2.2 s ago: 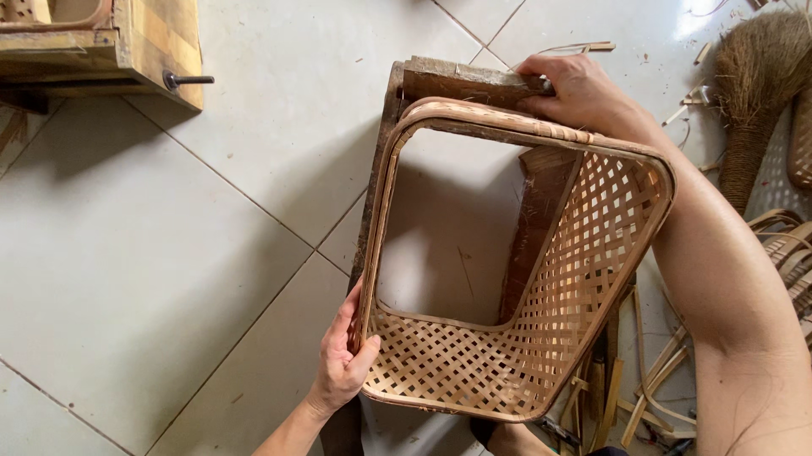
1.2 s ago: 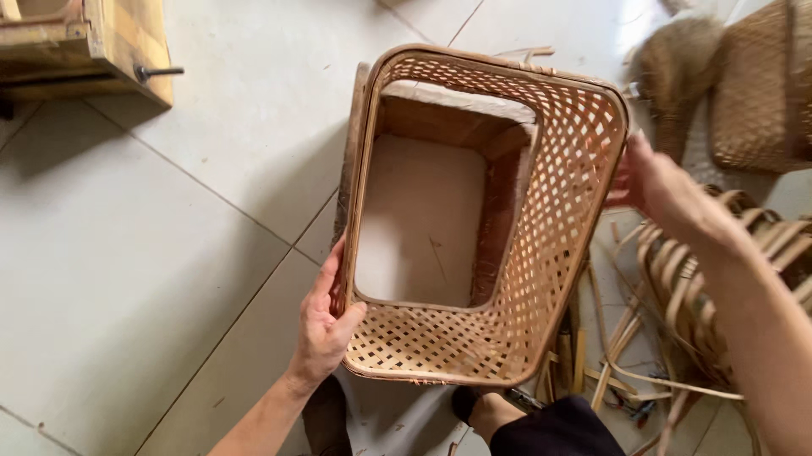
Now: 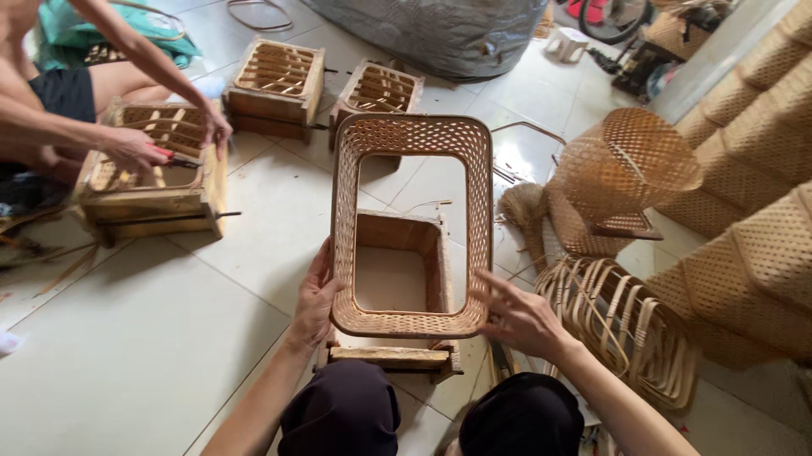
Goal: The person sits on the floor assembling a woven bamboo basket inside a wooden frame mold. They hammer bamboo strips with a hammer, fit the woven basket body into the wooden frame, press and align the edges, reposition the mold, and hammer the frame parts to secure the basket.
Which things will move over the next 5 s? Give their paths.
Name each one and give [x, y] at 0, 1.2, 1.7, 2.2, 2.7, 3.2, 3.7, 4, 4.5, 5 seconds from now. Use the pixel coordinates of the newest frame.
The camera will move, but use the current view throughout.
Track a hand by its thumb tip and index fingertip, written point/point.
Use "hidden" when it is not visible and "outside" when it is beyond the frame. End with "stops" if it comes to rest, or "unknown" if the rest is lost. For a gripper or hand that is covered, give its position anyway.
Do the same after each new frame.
left hand: [345, 280]/[335, 238] [449, 255]/[457, 253] [405, 277]/[408, 272] [381, 284]/[383, 279] [348, 276]/[356, 268] [268, 362]/[275, 348] [311, 414]/[292, 369] [337, 420]/[306, 380] [330, 412]/[305, 388] [334, 418]/[310, 390]

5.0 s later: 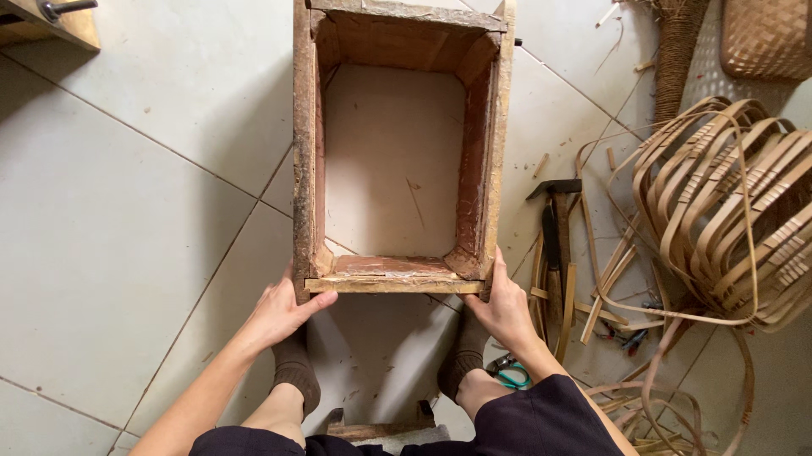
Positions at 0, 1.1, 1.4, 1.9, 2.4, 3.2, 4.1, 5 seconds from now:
empty wooden frame mold: [400, 149] [405, 207] [406, 230] [401, 236] [407, 245] [409, 251] [396, 252] [390, 256]
left hand: [332, 296]/[305, 251] [316, 373]/[295, 353] [320, 399]/[306, 348] [284, 79]/[273, 73] [298, 91]/[299, 98] [328, 108]/[308, 92] [318, 106]/[309, 127] [315, 109]/[305, 107]
right hand: [466, 294]/[498, 242] [472, 369]/[485, 328] [476, 384]/[482, 338] [419, 140]/[418, 80] [395, 143]/[382, 112] [394, 143]/[386, 118] [402, 155]/[418, 98] [517, 153]/[493, 140]

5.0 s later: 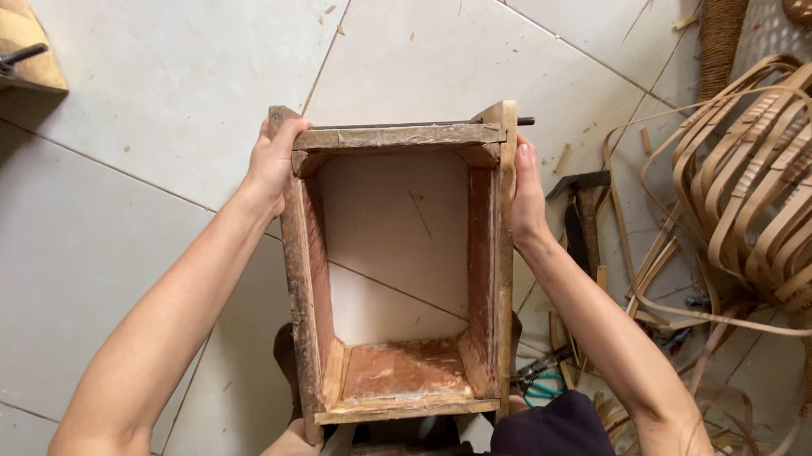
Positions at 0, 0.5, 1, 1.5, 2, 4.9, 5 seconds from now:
empty wooden frame mold: [400, 272] [429, 255] [438, 250] [438, 254] [435, 253] [416, 253] [412, 249]
left hand: [304, 120]/[295, 116] [328, 106]/[334, 125] [346, 100]/[349, 120] [341, 104]/[343, 120] [338, 109]/[341, 125] [306, 95]/[294, 95] [303, 100]/[292, 97]
right hand: [531, 146]/[503, 129] [577, 112]/[533, 115] [565, 105]/[555, 94] [572, 99]/[539, 105] [563, 101]/[536, 106] [522, 89]/[525, 84] [515, 108]/[513, 100]

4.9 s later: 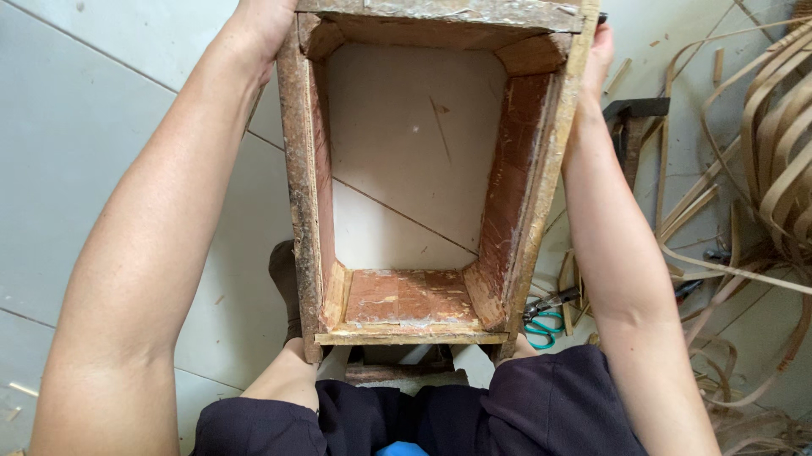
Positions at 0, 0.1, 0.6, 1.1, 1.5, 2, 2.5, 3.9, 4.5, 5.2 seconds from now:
empty wooden frame mold: [425, 177] [421, 172] [407, 179] [370, 178] [360, 177] [382, 183] [384, 149] [360, 13] [421, 13] [356, 22]
left hand: outside outside [276, 184]/[264, 148] outside outside [278, 114]/[240, 66] [308, 242]/[289, 194] [298, 195]/[269, 169] unknown
right hand: outside [564, 9]/outside [525, 185]/[516, 175] outside [528, 10]/outside [534, 100]/[537, 61] [469, 258]/[498, 203] [529, 187]/[504, 176] [543, 182]/[520, 166] [513, 196]/[486, 181]

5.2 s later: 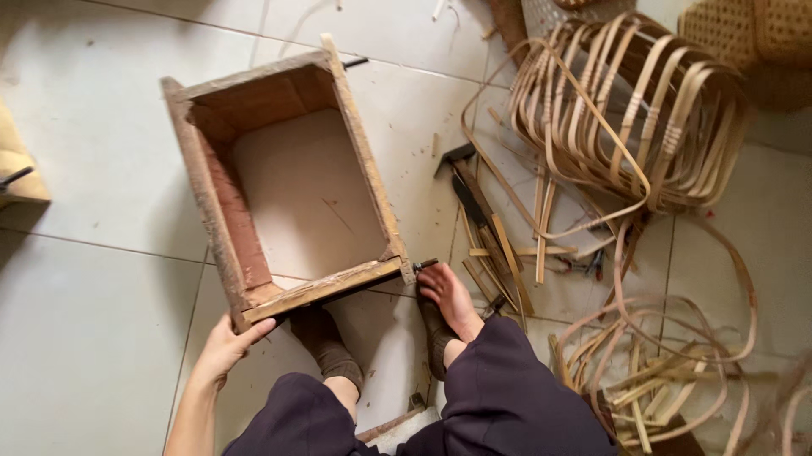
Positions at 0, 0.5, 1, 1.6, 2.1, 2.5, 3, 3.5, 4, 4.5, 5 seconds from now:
empty wooden frame mold: [289, 187] [262, 194] [247, 185] [248, 187] [249, 186] [253, 190] [257, 191] [254, 188] [255, 186] [262, 175] [261, 170]
left hand: [266, 314]/[245, 301] [244, 337]/[231, 341] [227, 349]/[232, 347] [229, 351]/[236, 348] [232, 350]/[240, 349] [236, 349]/[244, 349] [240, 351]/[246, 350] [239, 350]/[247, 351] [243, 346]/[248, 340] [234, 327]/[237, 320] [225, 333]/[229, 325]
right hand: [447, 257]/[426, 256] [430, 275]/[414, 269] [423, 279]/[407, 275] [427, 279]/[409, 274] [427, 283]/[413, 274] [433, 278]/[417, 272] [433, 282]/[417, 276] [430, 284]/[416, 278] [403, 277]/[405, 273] [393, 267]/[397, 265] [394, 270]/[397, 265]

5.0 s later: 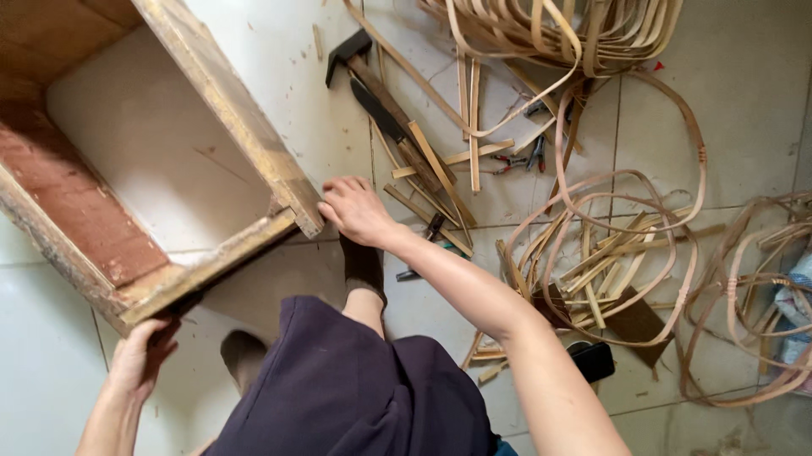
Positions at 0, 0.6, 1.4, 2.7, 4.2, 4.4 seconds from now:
empty wooden frame mold: [133, 127] [138, 141] [192, 141] [246, 138] [218, 149] [215, 147]
dark metal pliers: [433, 228] [403, 228] hidden hidden hidden hidden
left hand: [165, 319]/[170, 309] [178, 323]/[188, 315] [221, 302]/[230, 306] [255, 308]/[250, 299] [248, 320]/[251, 309] [245, 314]/[249, 305]
right hand: [326, 209]/[330, 202] [411, 237]/[406, 222] [377, 212]/[371, 208] [418, 195]/[400, 186] [392, 210]/[390, 205] [396, 218]/[395, 215]

